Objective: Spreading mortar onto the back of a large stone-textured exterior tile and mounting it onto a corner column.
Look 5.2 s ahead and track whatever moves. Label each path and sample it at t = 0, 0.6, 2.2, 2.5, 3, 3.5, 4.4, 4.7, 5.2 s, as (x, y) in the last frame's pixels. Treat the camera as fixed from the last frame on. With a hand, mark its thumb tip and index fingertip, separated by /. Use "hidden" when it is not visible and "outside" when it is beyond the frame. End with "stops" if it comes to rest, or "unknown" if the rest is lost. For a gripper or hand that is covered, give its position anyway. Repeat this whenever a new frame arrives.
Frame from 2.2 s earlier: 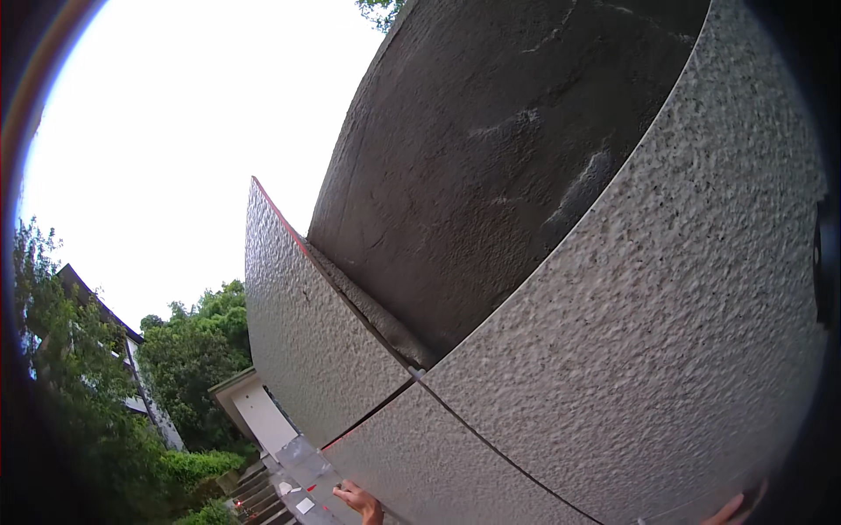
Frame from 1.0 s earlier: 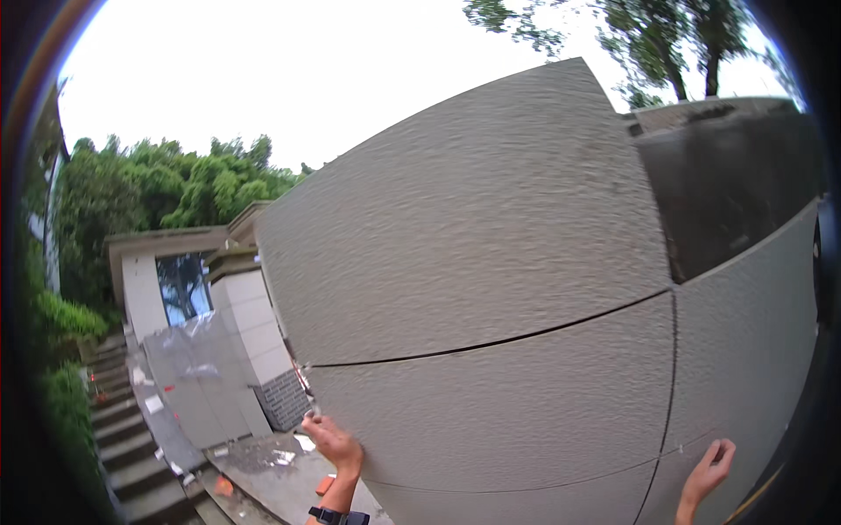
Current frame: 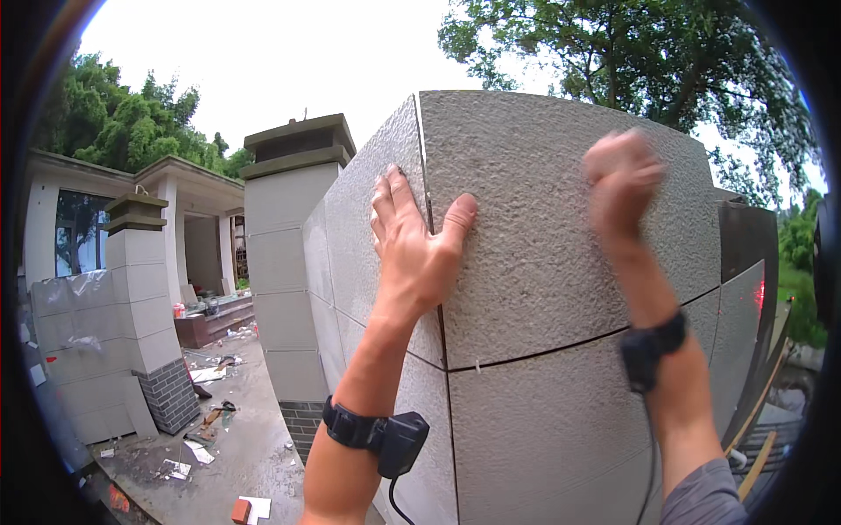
large grey stone-textured tile: (565, 223) (577, 223) (574, 221) (592, 222) (574, 219) (582, 217) (644, 219) (653, 218) (658, 216)
left hand: (475, 200)/(393, 173) (477, 331)/(403, 251) (494, 275)/(400, 212) (463, 268)/(378, 216) (462, 266)/(382, 217) (422, 269)/(344, 227) (414, 263)/(350, 219) (417, 267)/(357, 222) (388, 267)/(331, 233)
right hand: (641, 126)/(662, 167) (594, 146)/(622, 178) (573, 273)/(593, 233) (725, 213)/(738, 131) (662, 224)/(678, 176) (672, 216)/(684, 171) (678, 235)/(688, 191) (683, 241)/(692, 199) (684, 270)/(700, 229)

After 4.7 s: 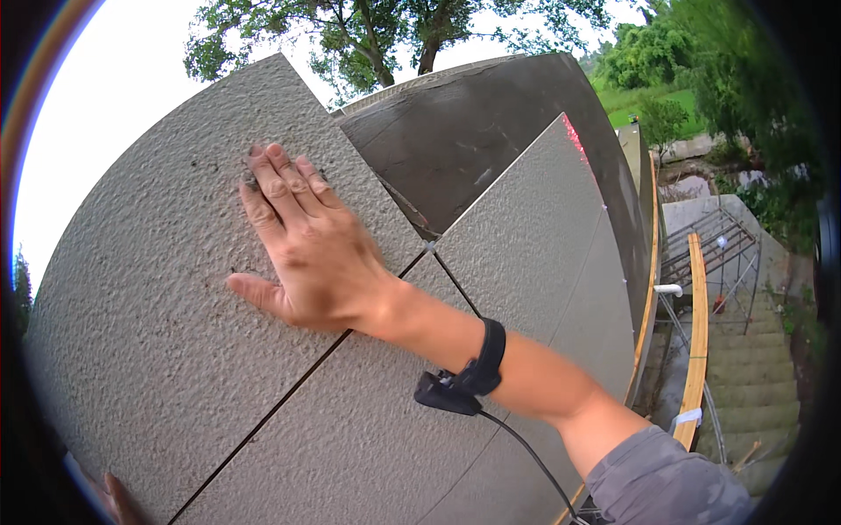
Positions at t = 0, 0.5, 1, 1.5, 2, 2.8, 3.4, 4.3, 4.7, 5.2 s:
large grey stone-textured tile: (204, 269) (204, 261) (205, 259) (206, 264) (204, 258) (207, 260) (201, 265) (192, 272) (204, 249) (229, 236)
right hand: (231, 290)/(253, 175) (298, 303)/(303, 204) (366, 346)/(367, 262) (439, 245)/(448, 244) (436, 244)/(448, 246) (431, 250)/(438, 269) (433, 248)/(437, 264) (427, 281)/(427, 280) (363, 347)/(347, 282) (390, 341)/(367, 278)

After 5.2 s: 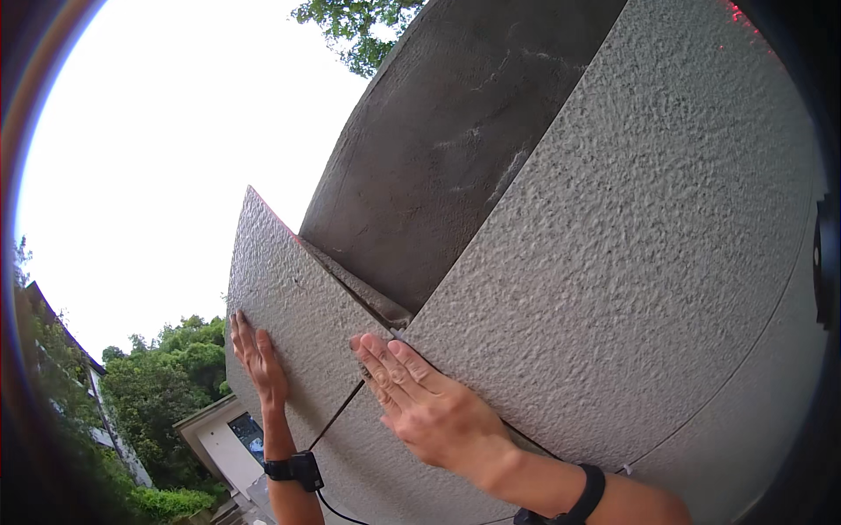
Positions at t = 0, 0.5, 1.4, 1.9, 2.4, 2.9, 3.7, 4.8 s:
large grey stone-textured tile: (292, 322) (289, 319) (376, 303) (385, 292) (380, 269) (396, 236) (342, 274) (345, 281)
left hand: (260, 331)/(238, 313) (259, 332)/(239, 312) (271, 384)/(248, 374) (263, 383)/(240, 367) (271, 403)/(251, 387) (287, 450)/(266, 432) (300, 458)/(302, 437) (249, 406)/(266, 385)
right hand: (385, 411)/(364, 357) (388, 408)/(371, 357) (432, 392)/(410, 333) (435, 382)/(407, 326) (448, 366)/(412, 323) (372, 398)/(347, 364) (276, 416)/(257, 382) (274, 418)/(256, 384)

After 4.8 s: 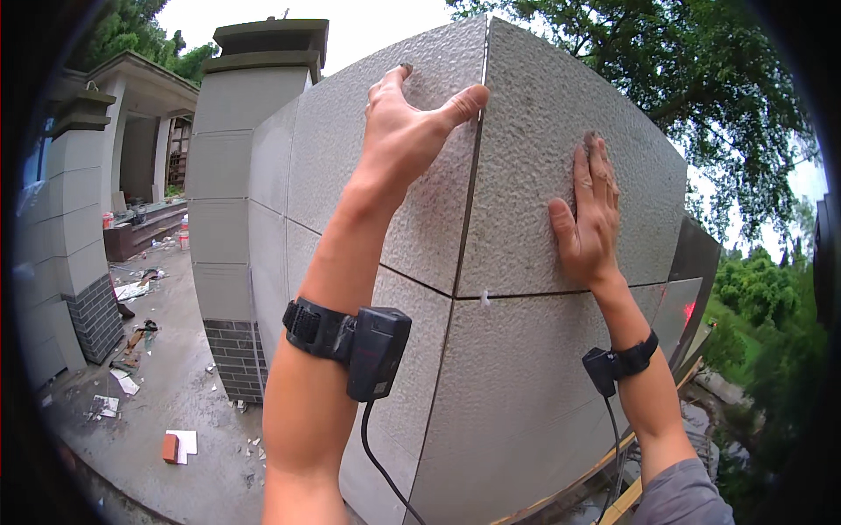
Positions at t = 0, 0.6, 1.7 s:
large grey stone-textured tile: (585, 177) (560, 202) (525, 167)
left hand: (489, 100)/(399, 74) (439, 399)/(377, 332) (372, 401)/(325, 375)
right hand: (554, 201)/(582, 148) (556, 190)/(581, 142) outside

